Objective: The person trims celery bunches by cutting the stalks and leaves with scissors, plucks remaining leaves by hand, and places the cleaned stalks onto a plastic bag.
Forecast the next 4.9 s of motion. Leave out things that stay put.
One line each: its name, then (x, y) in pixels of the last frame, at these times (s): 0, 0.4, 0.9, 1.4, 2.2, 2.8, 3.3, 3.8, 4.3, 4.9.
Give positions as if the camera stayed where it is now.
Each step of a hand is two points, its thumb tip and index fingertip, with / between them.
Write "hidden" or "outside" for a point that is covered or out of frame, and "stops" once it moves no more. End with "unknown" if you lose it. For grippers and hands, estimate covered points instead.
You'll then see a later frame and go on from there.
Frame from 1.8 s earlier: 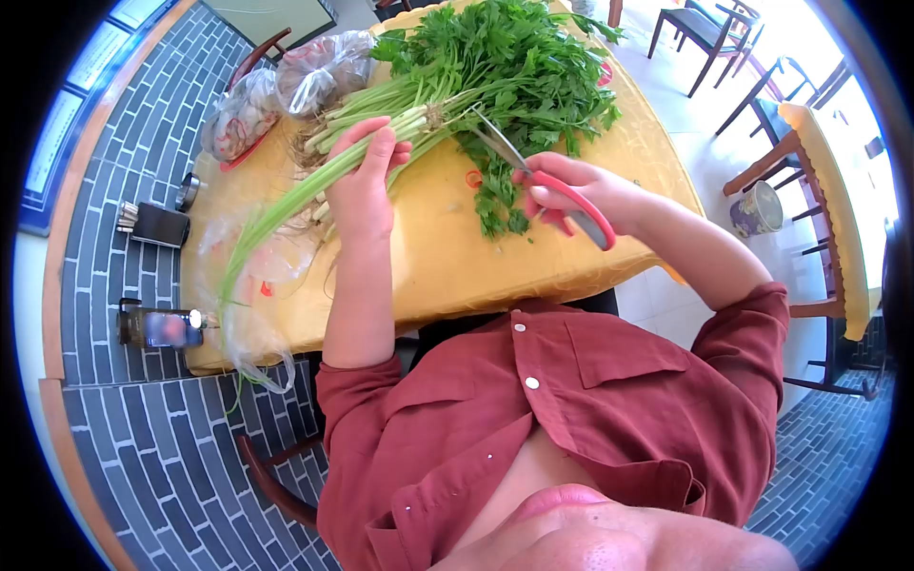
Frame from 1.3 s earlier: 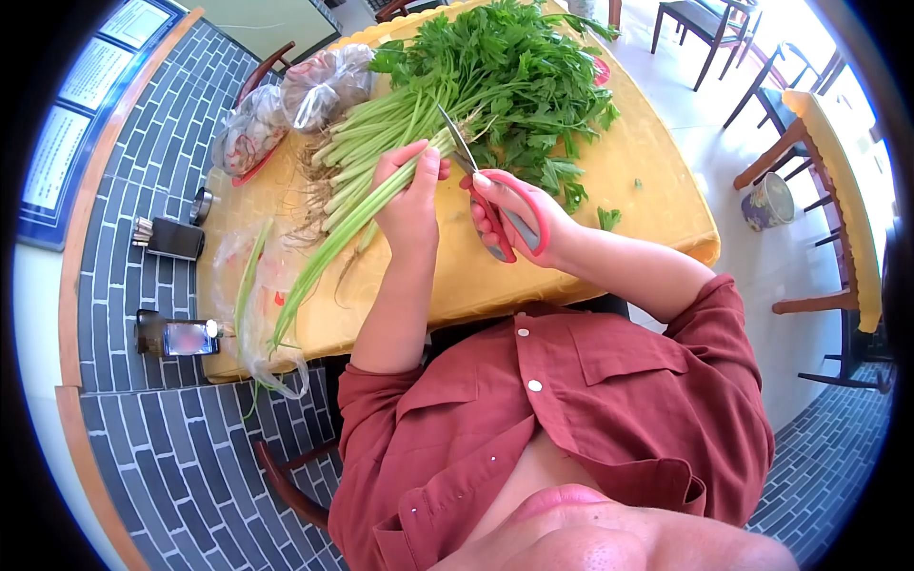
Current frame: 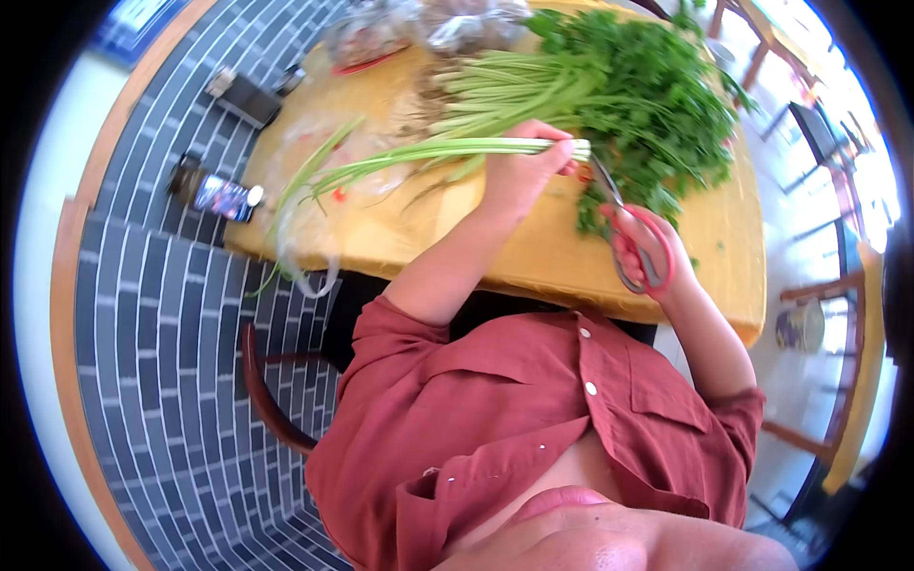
red-handled scissors: (624, 226) (622, 228) (628, 230) (633, 228) (672, 244) (674, 231) (698, 232) (663, 172) (669, 190) (709, 196)
leafless celery bunch: (436, 150) (256, 146) (302, 190) (298, 197) (303, 183) stops
large pile of leafy celery: (593, 97) (593, 97) (593, 97) (593, 97) (593, 97) (593, 97) (579, 88) (576, 74) (582, 78) (582, 78)
left hand: (569, 143)/(566, 140) (307, 76)/(303, 80) (340, 122)/(344, 125) (351, 117)/(354, 125) (523, 148)/(534, 118) (502, 124)/(509, 105) (536, 152)/(545, 99) (533, 119)/(530, 72) (475, 131)/(471, 108) (478, 124)/(470, 95)
right hand: (623, 214)/(605, 213) (623, 221)/(606, 221) (630, 226)/(612, 226) (631, 242)/(621, 232) (688, 253)/(671, 232) (689, 243)/(674, 215) (711, 242)/(695, 217) (682, 182)/(660, 156) (687, 201)/(669, 176) (726, 214)/(710, 184)

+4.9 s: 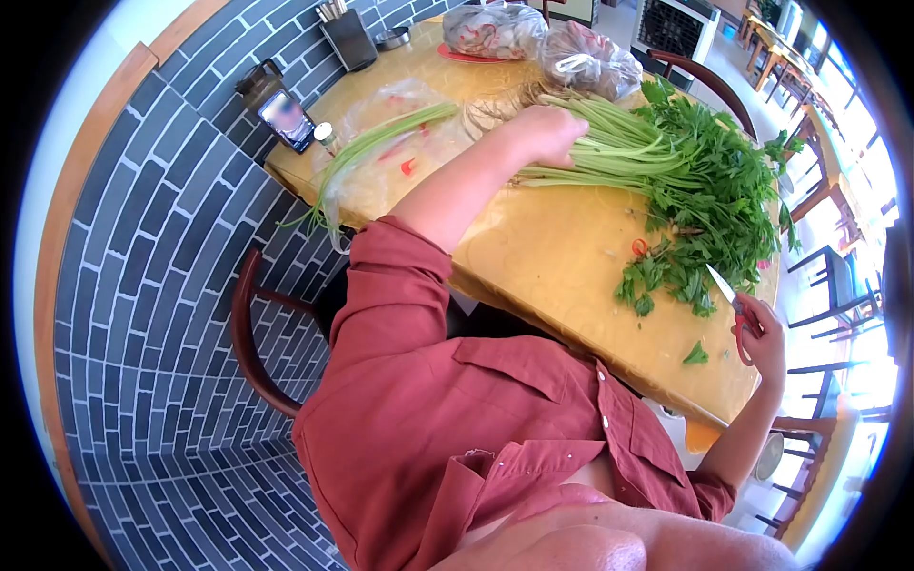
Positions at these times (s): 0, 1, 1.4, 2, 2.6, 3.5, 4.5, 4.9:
red-handled scissors: (735, 308) (719, 313) (718, 313) (742, 348) (742, 351) (745, 336) (778, 352) (778, 352)
slender celery stalk: (593, 126) (582, 122) (577, 135) (590, 150) (611, 123) (598, 73) (633, 44) (680, 83)
large pile of leafy celery: (668, 160) (668, 160) (668, 160) (668, 160) (668, 160) (668, 160) (678, 156) (681, 140)
left hand: (571, 163)/(575, 134) (544, 112)/(550, 97) (536, 131)/(551, 126) (557, 174)/(564, 156) (570, 135)/(569, 128) (575, 86)/(597, 74) (611, 56)/(630, 57) (643, 96)/(652, 98)
right hand: (743, 329)/(741, 298) (729, 329)/(727, 301) (727, 328)/(725, 300) (745, 367)/(744, 346) (743, 368)/(741, 343) (746, 349)/(750, 333) (699, 207)/(703, 171) (697, 192)/(696, 158)

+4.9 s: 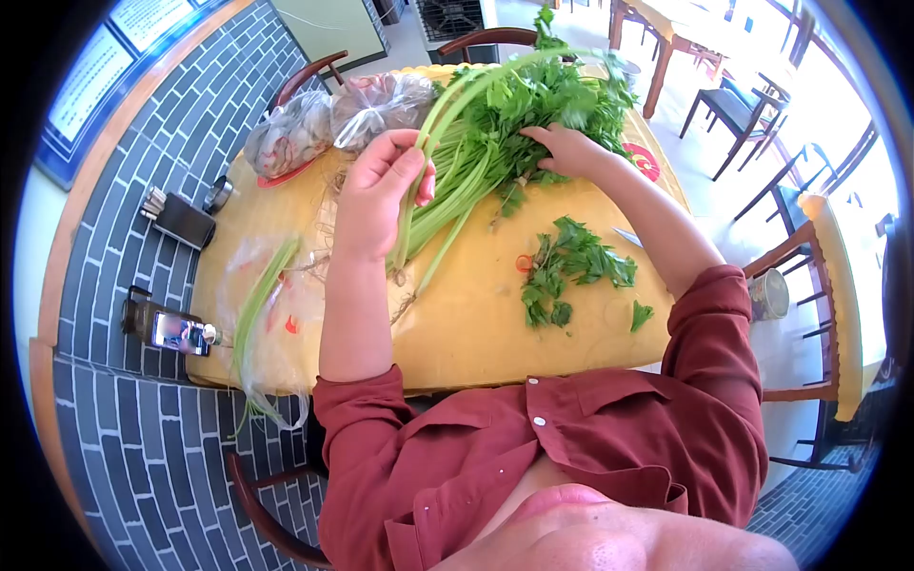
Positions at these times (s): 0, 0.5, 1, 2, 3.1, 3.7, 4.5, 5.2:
slender celery stalk: (446, 103) (499, 120) (518, 151) (534, 181) (436, 157) (434, 185) (444, 203) (426, 204)
left hand: (416, 150)/(428, 143) (442, 166)/(450, 160) (450, 203)/(456, 205) (514, 210)/(523, 199) (399, 210)/(428, 190) (386, 241)/(420, 220) (375, 262)/(410, 249) (373, 262)/(397, 246)
right hand: (546, 166)/(525, 135) (603, 191)/(594, 167) (542, 181)/(563, 122) (555, 165)/(560, 164) (575, 207)/(568, 179) (555, 180)/(536, 172) (568, 225)/(553, 232) (572, 239)/(557, 202)

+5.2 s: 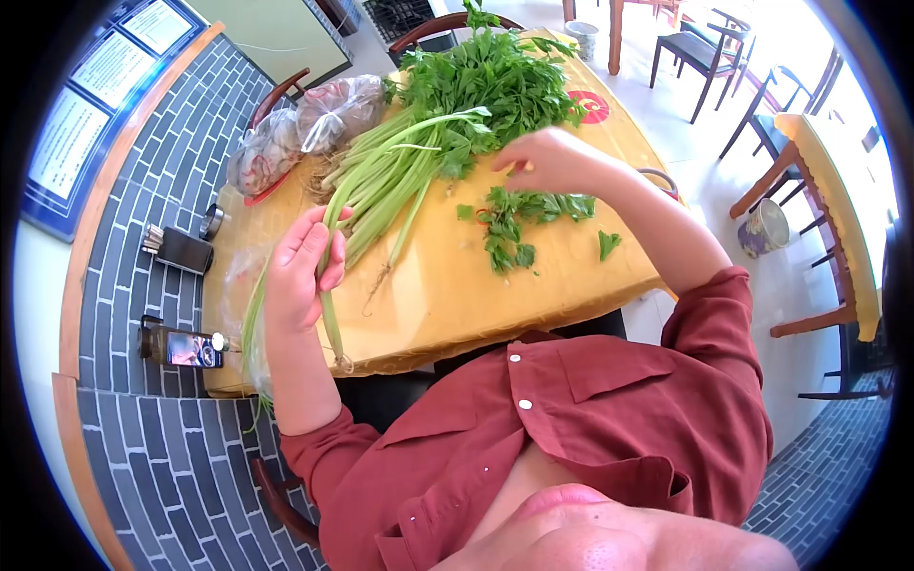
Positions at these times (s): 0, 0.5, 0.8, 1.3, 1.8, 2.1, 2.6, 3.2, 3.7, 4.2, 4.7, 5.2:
red-handled scissors: (650, 181) (650, 181) (650, 181) (650, 181) (650, 181) (650, 181) (650, 181) (650, 181) (607, 197) (600, 176) (527, 213) (539, 210)
slender celery stalk: (357, 168) (349, 181) (363, 177) (419, 163) (396, 152) (355, 179) (345, 200) (207, 285) (129, 427) (194, 333) (382, 206) (409, 231)
left hand: (320, 223)/(341, 209) (313, 233)/(335, 219) (316, 232)/(337, 221) (342, 229)/(364, 217) (306, 230)/(328, 218) (285, 253)/(307, 239) (295, 258)/(316, 246) (178, 265)/(178, 229) (261, 235)/(253, 218) (308, 217)/(318, 194) (387, 231)/(387, 215) (427, 243)/(428, 223)
right hand: (511, 179)/(492, 150) (488, 128)/(479, 111) (499, 125)/(486, 117) (505, 94)/(501, 95) (495, 157)/(477, 136) (518, 136)/(514, 133) (532, 122)/(527, 120) (561, 157)/(555, 134) (645, 195)/(626, 168) (617, 194)/(597, 160) (538, 215)/(523, 244) (542, 210)/(533, 242)

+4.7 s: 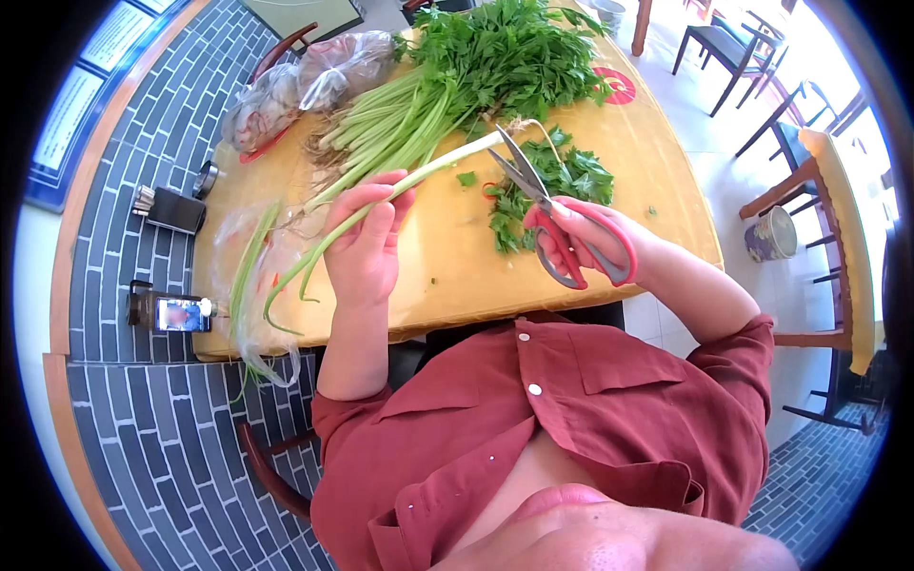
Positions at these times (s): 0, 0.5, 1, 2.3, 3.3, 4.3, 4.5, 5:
red-handled scissors: (550, 211) (561, 206) (569, 218) (472, 264) (605, 146) (641, 152) (637, 160) (655, 166)
slender celery stalk: (368, 208) (397, 230) (403, 245) (219, 279) (249, 272) stops
branched celery stalk: hidden hidden hidden hidden (394, 155) (177, 81) (275, 61) (420, 80)
left hand: (383, 207)/(384, 190) (428, 223)/(430, 200) (441, 231)/(448, 211) (223, 254)/(229, 251) (338, 183)/(347, 170) (183, 148)/(205, 129) (269, 153)/(299, 136) (376, 176)/(405, 160)
right hand: (555, 202)/(534, 230) (559, 196)/(544, 228) (564, 206)/(553, 238) (499, 270)/(473, 251) (615, 161)/(606, 133) (650, 165)/(646, 142) (650, 170)/(647, 154) (501, 84)/(494, 48)

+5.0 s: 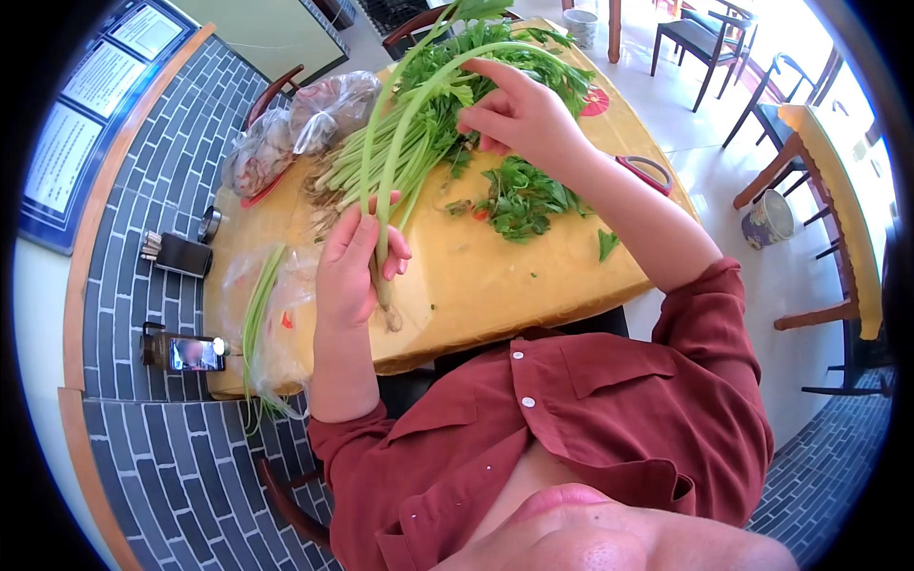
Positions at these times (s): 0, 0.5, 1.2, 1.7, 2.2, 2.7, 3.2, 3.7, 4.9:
branched celery stalk: (397, 121) (387, 139) (407, 142) (413, 136) (370, 140) (395, 149) (387, 175) (391, 160) (428, 184)
left hand: (366, 213)/(392, 196) (370, 217)/(390, 214) (388, 222)/(403, 217) (390, 225)/(404, 224) (344, 233)/(360, 225) (356, 248)/(372, 242) (362, 259)/(376, 251) (354, 259)/(367, 252) (377, 273)/(371, 257)
right hand: (470, 116)/(460, 82) (436, 119)/(430, 103) (454, 116)/(446, 104) (496, 81)/(502, 80) (505, 157)/(501, 145) (466, 130)/(469, 124) (482, 140)/(481, 133) (486, 156)/(478, 144) (513, 94)/(495, 84)

